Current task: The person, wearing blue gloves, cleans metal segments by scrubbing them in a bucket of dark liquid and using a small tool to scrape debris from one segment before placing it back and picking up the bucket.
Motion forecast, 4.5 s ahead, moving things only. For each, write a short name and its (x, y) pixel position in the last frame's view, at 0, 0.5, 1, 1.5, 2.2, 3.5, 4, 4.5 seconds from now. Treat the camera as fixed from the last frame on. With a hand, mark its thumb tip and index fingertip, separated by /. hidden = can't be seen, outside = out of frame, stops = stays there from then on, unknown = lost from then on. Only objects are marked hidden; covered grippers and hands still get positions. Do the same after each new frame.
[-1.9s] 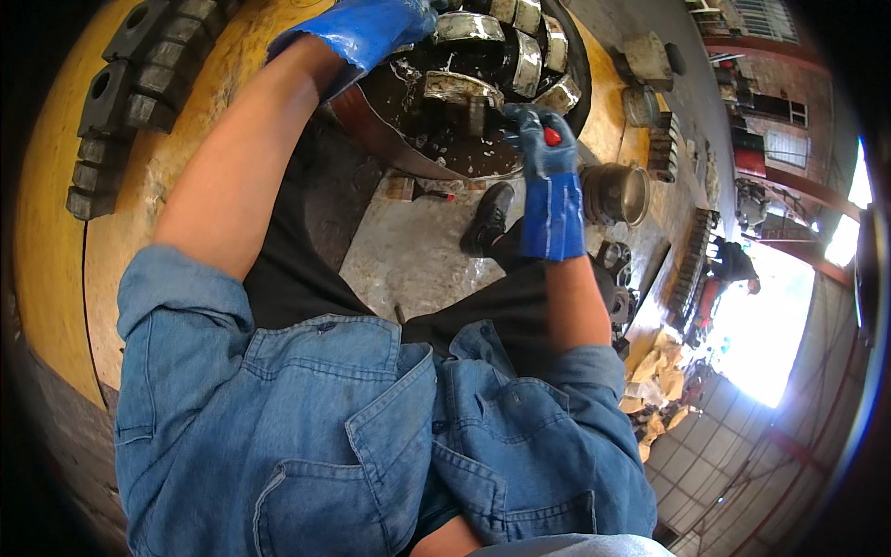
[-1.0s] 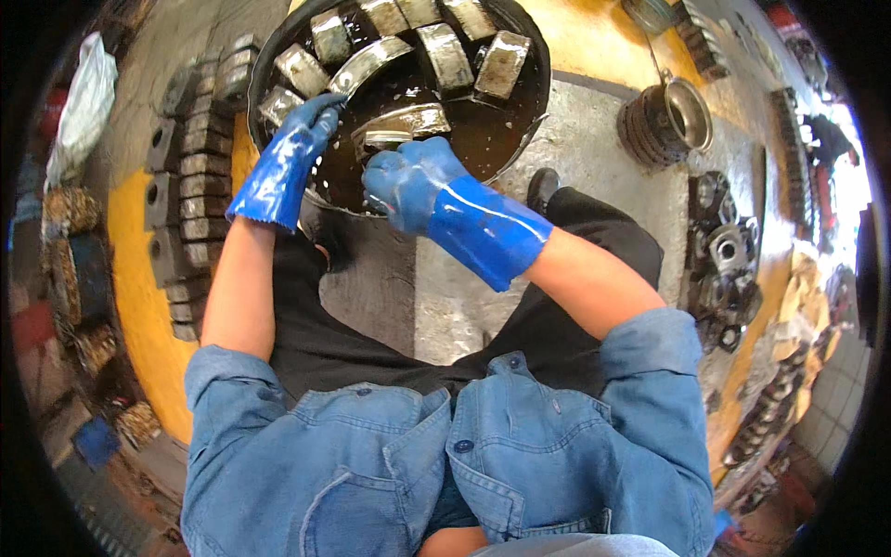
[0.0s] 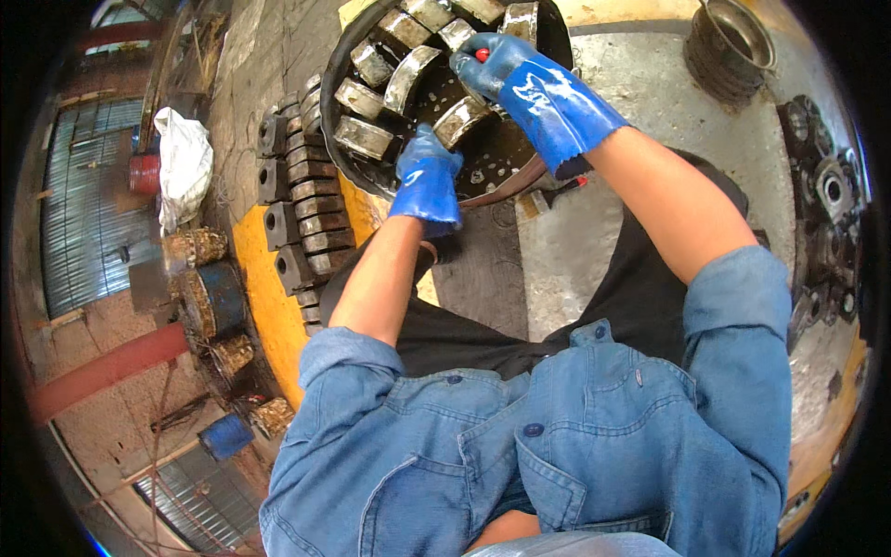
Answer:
paintbrush with red-tipped black handle: (483, 67) (490, 77) (466, 120) (443, 159) (456, 102) hidden hidden hidden
curved metal segment: (461, 120) (447, 110) (433, 111) (427, 112) (429, 117) (426, 128) hidden hidden
left hand: (459, 157)/(426, 136) (454, 139)/(435, 126) (424, 122)/(436, 130) (422, 121)/(435, 126) (432, 125)/(438, 132) (435, 139)/(448, 143) (437, 142)/(445, 142) (434, 137)/(434, 142)
right hand: (448, 61)/(461, 58) (463, 51)/(472, 53) (473, 90)/(467, 95) (461, 170)/(447, 168) (465, 118)/(464, 119) (474, 133)/(474, 133) (482, 120)/(487, 119) (470, 131)/(463, 131)

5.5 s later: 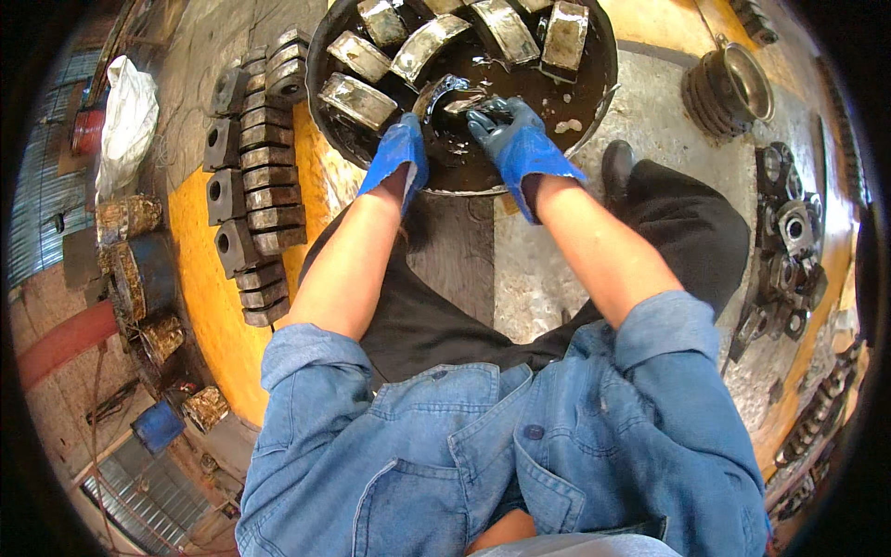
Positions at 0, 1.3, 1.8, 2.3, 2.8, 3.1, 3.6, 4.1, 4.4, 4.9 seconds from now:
paintbrush with red-tipped black handle: (480, 106) (471, 126) (469, 113) (497, 103) (484, 109) (482, 134) (501, 84) (489, 95) (477, 93) (481, 119)
curved metal segment: (437, 100) (450, 97) (451, 95) (452, 98) (452, 100) (454, 102) (449, 96) (446, 96) (454, 100) (459, 94)
left hand: (413, 136)/(419, 128) (446, 142)/(439, 124) (441, 126)/(437, 111) (449, 127)/(452, 113) (451, 116)/(455, 113) (449, 121)/(451, 119) (439, 101)/(448, 116) (449, 120)/(447, 118) (452, 125)/(450, 127) (463, 125)/(451, 108)
right hand: (493, 101)/(485, 99) (475, 143)/(461, 133) (458, 118)/(466, 110) (504, 83)/(493, 84) (477, 128)/(477, 129) (491, 143)/(468, 134) (485, 84)/(494, 89) (495, 82)/(484, 87) (466, 116)/(471, 115) (496, 128)/(494, 120)

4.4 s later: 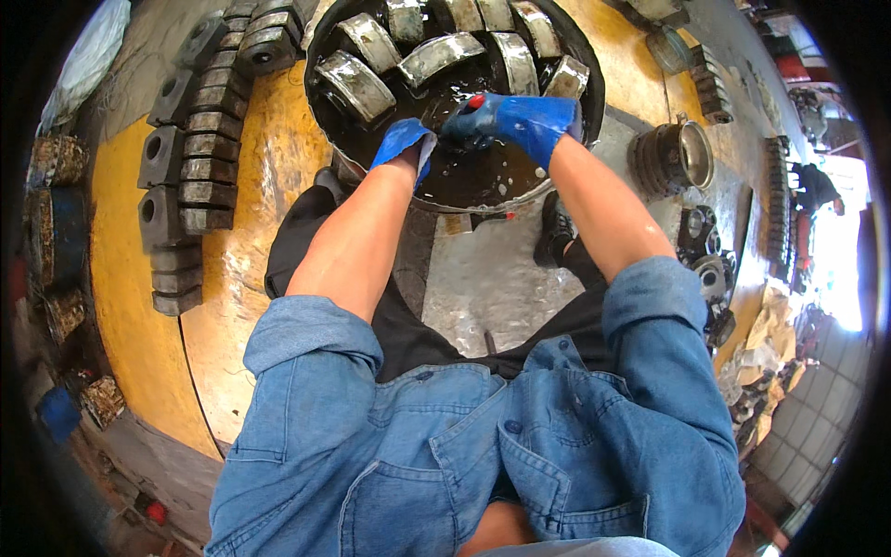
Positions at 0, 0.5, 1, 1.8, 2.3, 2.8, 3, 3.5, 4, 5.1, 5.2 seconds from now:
paintbrush with red-tipped black handle: (466, 114) (458, 138) (487, 108) (517, 126) (528, 128) (475, 139) (488, 129) (454, 166) (488, 151) (478, 171) (483, 177)
curved metal segment: (437, 114) (444, 110) (454, 107) (470, 112) (465, 110) (451, 106) (453, 110) (443, 124) (465, 128) stops
left hand: (428, 138)/(424, 139) (438, 141)/(429, 121) (443, 150)/(442, 124) (489, 147)/(476, 122) (486, 149)/(483, 121) (449, 147)/(445, 114) (456, 153)/(453, 114) (420, 157)/(414, 106) (422, 134)/(427, 115) (450, 97)/(430, 86) (449, 93)/(438, 84)
right hand: (451, 132)/(451, 132) (471, 151)/(469, 142) (464, 116)/(470, 120) (498, 123)/(499, 124) (511, 132)/(504, 126) (476, 147)/(478, 140) (470, 137)/(472, 143) (457, 173)/(461, 168) (465, 156)/(465, 155) (485, 177)/(476, 162) (498, 181)/(488, 168)

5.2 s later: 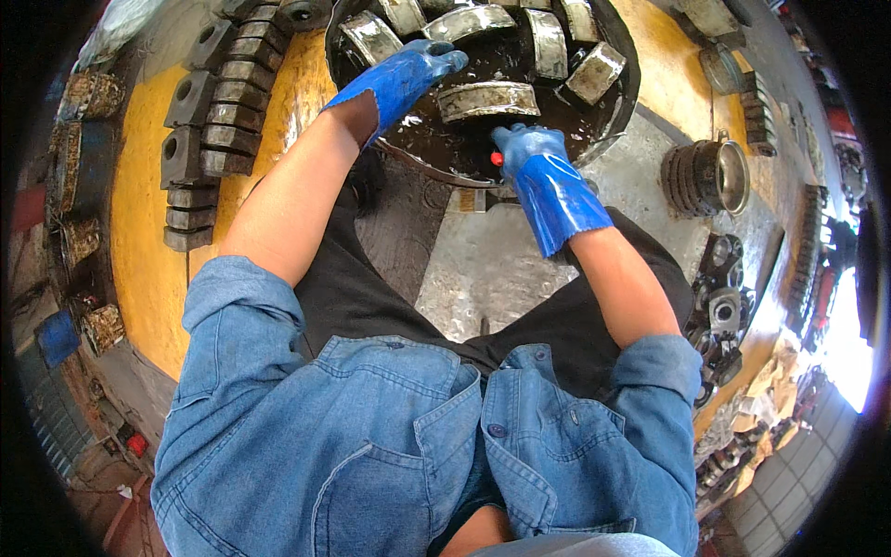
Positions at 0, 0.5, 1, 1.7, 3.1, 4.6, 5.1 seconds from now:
paintbrush with red-tipped black handle: (497, 152) (509, 124) (541, 87) (553, 91) (516, 103) (463, 95) (456, 121)
curved metal segment: (487, 103) (487, 103) (487, 103) (482, 102) (448, 79) (437, 84) (440, 86)
left hand: (466, 58)/(460, 51) (448, 55)/(452, 44) (445, 50)/(449, 39) (484, 78)/(463, 53) (443, 97)/(447, 109) (412, 94)/(418, 92) (427, 94)/(437, 105)
right hand: (512, 158)/(505, 144) (492, 137)/(490, 130) (567, 70)/(553, 71) (569, 73)/(564, 77) (514, 109)/(521, 97) (464, 86)/(456, 77) (482, 143)/(464, 132)

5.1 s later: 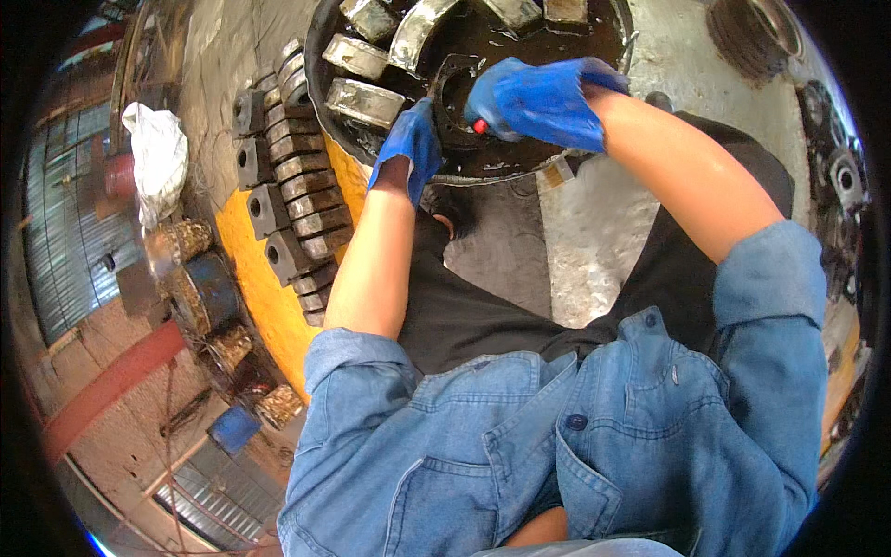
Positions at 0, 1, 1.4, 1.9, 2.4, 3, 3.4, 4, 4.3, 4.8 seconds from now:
paintbrush with red-tipped black handle: (479, 120) (499, 80) (492, 78) (500, 108) (493, 99) (507, 66) (521, 73) (521, 58) (531, 55) (540, 50)
curved metal segment: (447, 95) (454, 93) (454, 88) (457, 90) (460, 77) (470, 71) (463, 65) (467, 61) stops
left hand: (440, 111)/(458, 113) (432, 106)/(447, 106) (445, 116)/(448, 101) (440, 115)/(448, 101) (450, 116)/(455, 96) (485, 113)/(479, 105) (483, 119)/(478, 105) (491, 109)/(485, 98) (487, 108)/(481, 101) (497, 103)/(491, 96)
right hand: (515, 127)/(495, 125) (499, 69)/(492, 73) (499, 65)/(490, 66) (517, 115)/(503, 114) (514, 111)/(489, 102) (497, 51)/(492, 56) (532, 96)/(521, 93) (510, 84)/(505, 78) (537, 41)/(526, 45) (509, 59)/(498, 58)

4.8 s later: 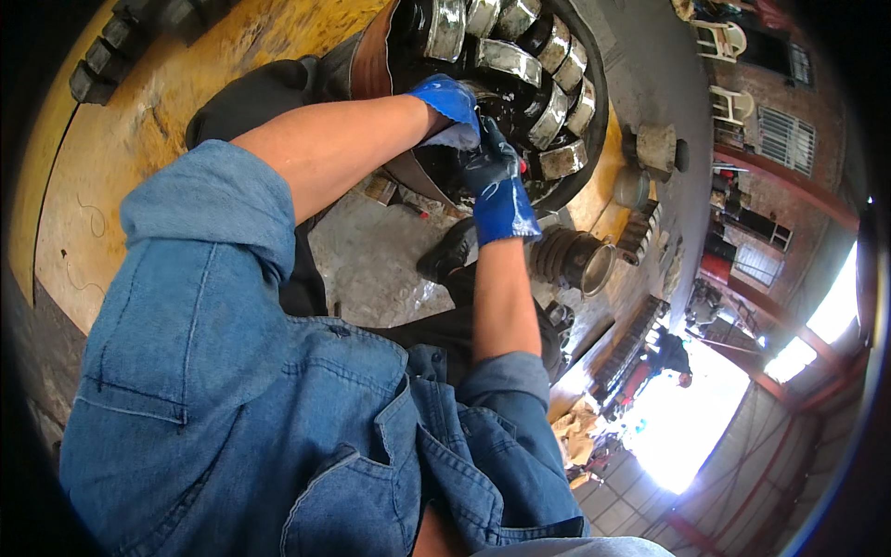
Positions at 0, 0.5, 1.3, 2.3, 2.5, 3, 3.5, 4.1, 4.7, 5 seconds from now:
paintbrush with red-tipped black handle: (501, 146) (481, 151) (478, 157) (497, 142) (489, 136) (490, 139) (482, 150) (548, 167) (567, 158) (578, 156)
curved metal segment: (487, 100) (479, 98) (483, 97) (484, 99) (479, 96) (485, 101) (481, 100) (461, 89) (430, 132) (443, 130)
left hand: (454, 134)/(452, 123) (443, 134)/(450, 125) (454, 139)/(460, 124) (453, 131)/(457, 121) (444, 133)/(453, 119) (452, 125)/(464, 114) (440, 122)/(482, 108) (436, 118)/(422, 110) (434, 89)/(431, 105) (434, 95)/(431, 108)
right hand: (485, 126)/(477, 114) (471, 147)/(465, 130) (474, 160)/(471, 129) (491, 126)/(483, 117) (460, 142)/(456, 128) (466, 151)/(463, 137) (474, 156)/(474, 140) (532, 159)/(533, 149) (554, 152)/(556, 145) (572, 152)/(573, 143)

